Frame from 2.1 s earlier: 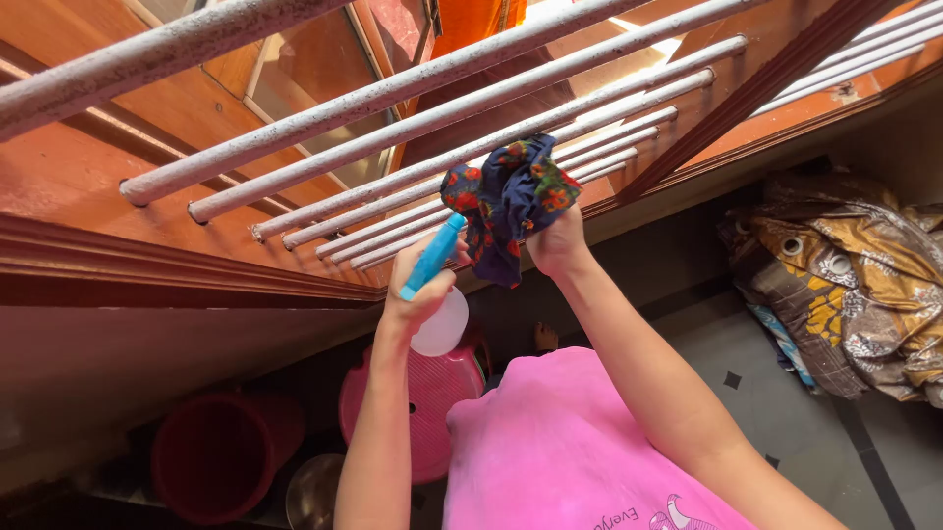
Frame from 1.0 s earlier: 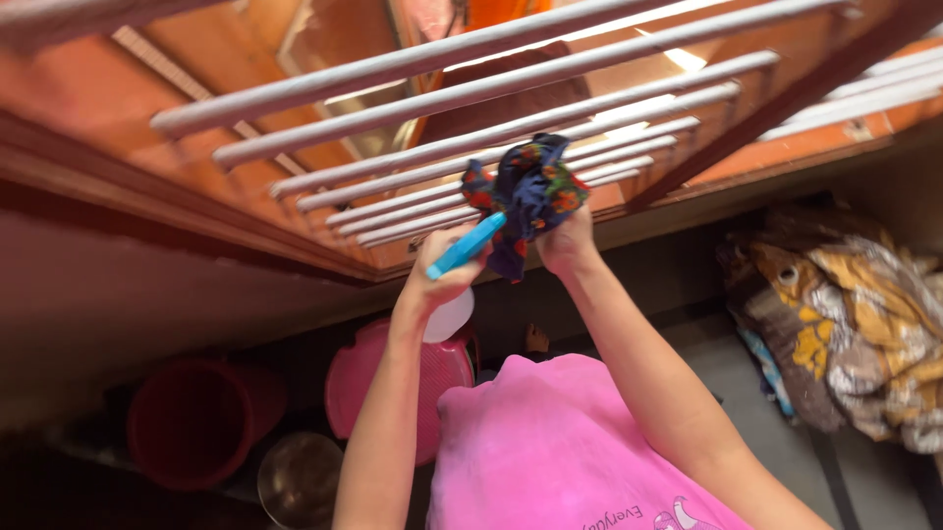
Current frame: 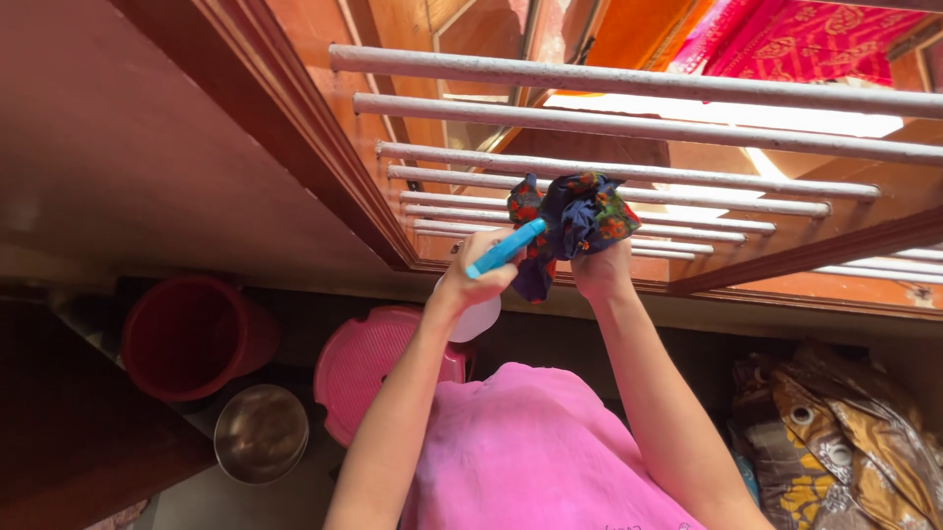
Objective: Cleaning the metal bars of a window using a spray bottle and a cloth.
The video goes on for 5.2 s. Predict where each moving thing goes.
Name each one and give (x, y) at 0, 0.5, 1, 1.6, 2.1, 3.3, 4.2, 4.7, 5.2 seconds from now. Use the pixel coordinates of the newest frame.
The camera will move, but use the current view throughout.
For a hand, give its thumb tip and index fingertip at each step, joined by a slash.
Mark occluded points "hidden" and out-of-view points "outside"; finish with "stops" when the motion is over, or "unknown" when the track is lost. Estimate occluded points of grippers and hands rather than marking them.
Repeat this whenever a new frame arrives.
white spray bottle with blue trigger: (480, 289) (479, 281) (484, 286) (485, 286) (490, 284) (492, 277) (462, 306) (439, 317) (435, 299)
navy floral cloth: (572, 221) (564, 220) (566, 224) (568, 226) (573, 224) (632, 186) (568, 178) (647, 160) (761, 117)
left hand: (505, 265)/(516, 260) (501, 263)/(521, 251) (505, 269)/(517, 265) (507, 268)/(523, 258) (507, 272)/(531, 255) (497, 273)/(507, 231) (466, 285)/(459, 258) (451, 291)/(429, 282) (444, 295)/(422, 274)
right hand: (598, 201)/(585, 189) (590, 203)/(580, 189) (592, 208)/(582, 196) (595, 209)/(587, 198) (607, 209)/(590, 193) (548, 145)/(560, 161) (510, 165)/(517, 144) (608, 123)/(611, 126) (773, 89)/(766, 86)

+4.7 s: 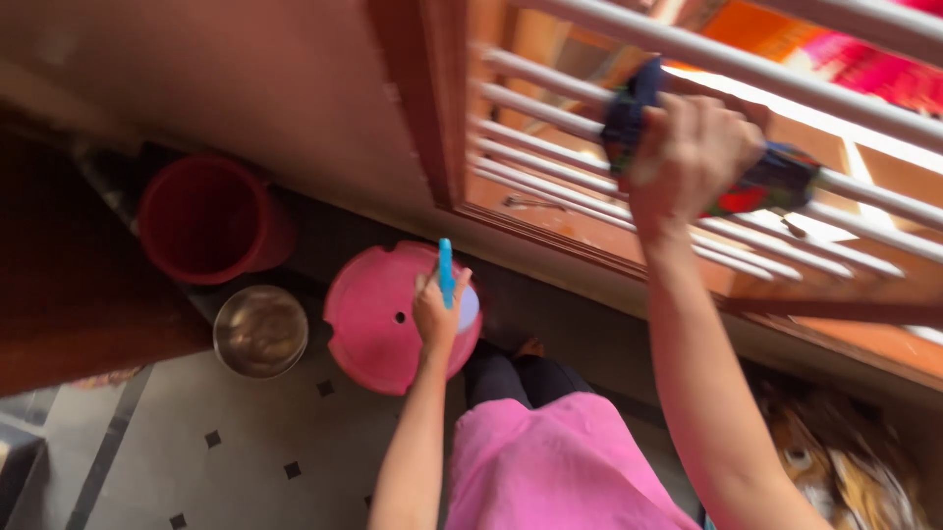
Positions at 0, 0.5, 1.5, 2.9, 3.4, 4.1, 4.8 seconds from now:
white spray bottle with blue trigger: (457, 299) (453, 281) (420, 334) stops
navy floral cloth: (700, 150) (841, 110) (655, 169) (549, 179) (530, 159) (607, 162) (663, 166)
left hand: (468, 271)/(446, 260) (460, 275)/(439, 252) (568, 155)/(578, 113) (469, 175)/(471, 133) (443, 156)/(433, 110) (548, 161)/(547, 114) (607, 177)/(616, 129)
right hand: (661, 106)/(663, 109) (863, 79)/(852, 74) (575, 124)/(585, 134) (470, 150)/(478, 120) (444, 122)/(460, 130) (541, 137)/(549, 141) (613, 146)/(620, 138)

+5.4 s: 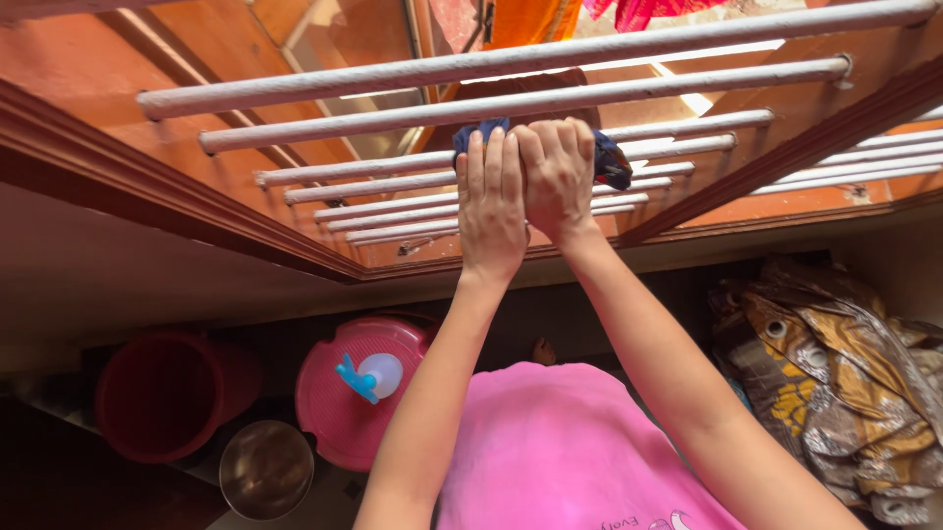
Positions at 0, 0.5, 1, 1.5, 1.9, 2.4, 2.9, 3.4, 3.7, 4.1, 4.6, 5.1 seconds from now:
navy floral cloth: (553, 153) (599, 154) (648, 129) (659, 146) (655, 139) (620, 148) (623, 145) (577, 150) (524, 162) (569, 189) (527, 200) (506, 208)
left hand: (510, 189)/(511, 136) (555, 188)/(570, 132) (626, 184)/(648, 127) (628, 178)/(648, 122) (638, 170)/(648, 123) (586, 170)/(598, 139) (360, 203)/(343, 162) (364, 212)/(346, 164) (358, 238)/(313, 201) (355, 251)/(328, 210) (390, 240)/(379, 190) (386, 238)/(377, 190)
right hand: (509, 149)/(516, 131) (582, 121)/(592, 142) (668, 112)/(667, 119) (673, 87)/(679, 113) (689, 96)/(692, 107) (580, 119)/(600, 119) (615, 132)/(614, 123) (570, 160)/(572, 134) (493, 162)/(482, 138) (559, 192)/(561, 169) (506, 189)/(489, 177) (468, 198)/(445, 177)

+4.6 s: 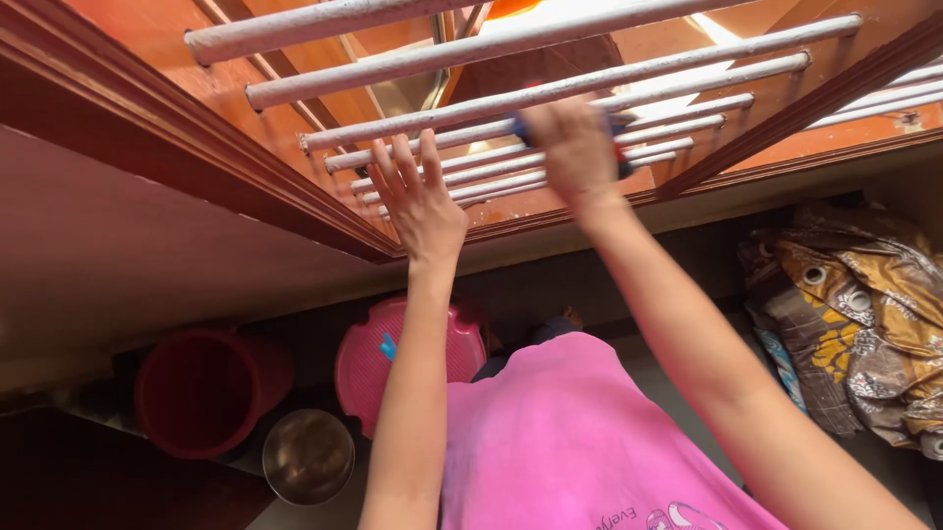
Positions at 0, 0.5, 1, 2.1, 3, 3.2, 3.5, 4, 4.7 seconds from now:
navy floral cloth: (575, 135) (556, 143) (567, 147) (713, 93) (712, 80) (714, 84) (712, 82) (697, 95) (661, 112)
left hand: (434, 188)/(425, 131) (429, 187)/(423, 131) (507, 181)/(488, 123) (551, 154)/(565, 86) (556, 155)/(565, 86) (558, 160)/(563, 90) (555, 163)/(562, 90) (558, 164)/(567, 88) (622, 109)/(623, 77)
right hand: (551, 126)/(534, 114) (514, 137)/(492, 114) (510, 137)/(502, 109) (702, 78)/(698, 77) (714, 40)/(724, 68) (729, 46)/(727, 59) (704, 46)/(705, 73) (721, 60)/(707, 62) (648, 112)/(630, 84)

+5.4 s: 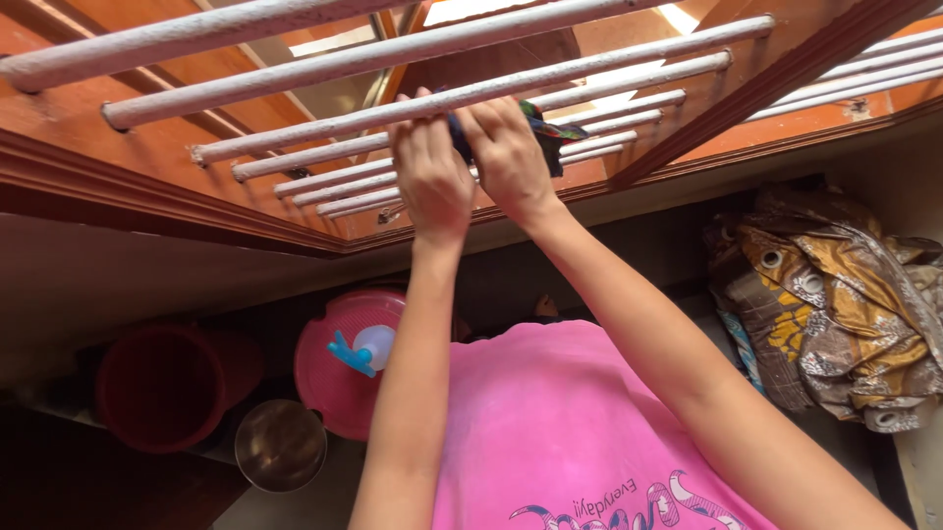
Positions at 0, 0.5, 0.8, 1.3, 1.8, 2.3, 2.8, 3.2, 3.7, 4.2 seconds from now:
navy floral cloth: (519, 135) (465, 151) (465, 165) (439, 173) (419, 167) (403, 177) (409, 176) (454, 159) (485, 143) (495, 136)
left hand: (444, 132)/(433, 96) (449, 145)/(446, 115) (471, 147)/(463, 117) (437, 153)/(427, 123) (352, 186)/(316, 152) (342, 205)/(329, 160) (347, 194)/(323, 153) (403, 172)/(383, 133) (451, 149)/(442, 131) (432, 142)/(430, 118)
right hand: (479, 133)/(469, 100) (471, 129)/(460, 112) (484, 136)/(471, 115) (456, 146)/(440, 127) (443, 144)/(426, 135) (381, 169)/(356, 145) (384, 171)/(374, 131) (421, 148)/(415, 119) (488, 136)/(481, 112) (498, 129)/(482, 109)

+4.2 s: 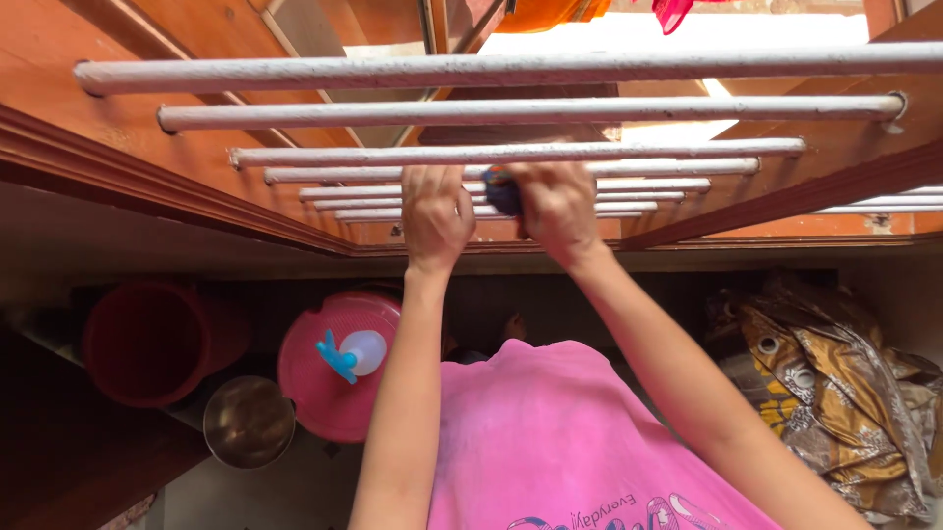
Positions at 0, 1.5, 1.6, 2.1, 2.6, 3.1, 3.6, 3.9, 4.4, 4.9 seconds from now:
navy floral cloth: (519, 190) (465, 184) (505, 182) (456, 185) (420, 191) (457, 172) (480, 178) (510, 161) stops
left hand: (457, 182)/(460, 160) (409, 183)/(407, 156) (387, 190)/(387, 163) (356, 196)/(342, 165) (355, 204)/(336, 159) (391, 196)/(384, 160) (424, 171)/(403, 130) (415, 175)/(410, 126) stops
right hand: (523, 183)/(511, 163) (481, 175)/(470, 159) (508, 177)/(498, 161) (457, 183)/(449, 164) (403, 181)/(393, 161) (427, 157)/(407, 126) (437, 162)/(426, 132) (517, 156)/(506, 125) (521, 159)/(515, 134) (523, 165)/(513, 135)

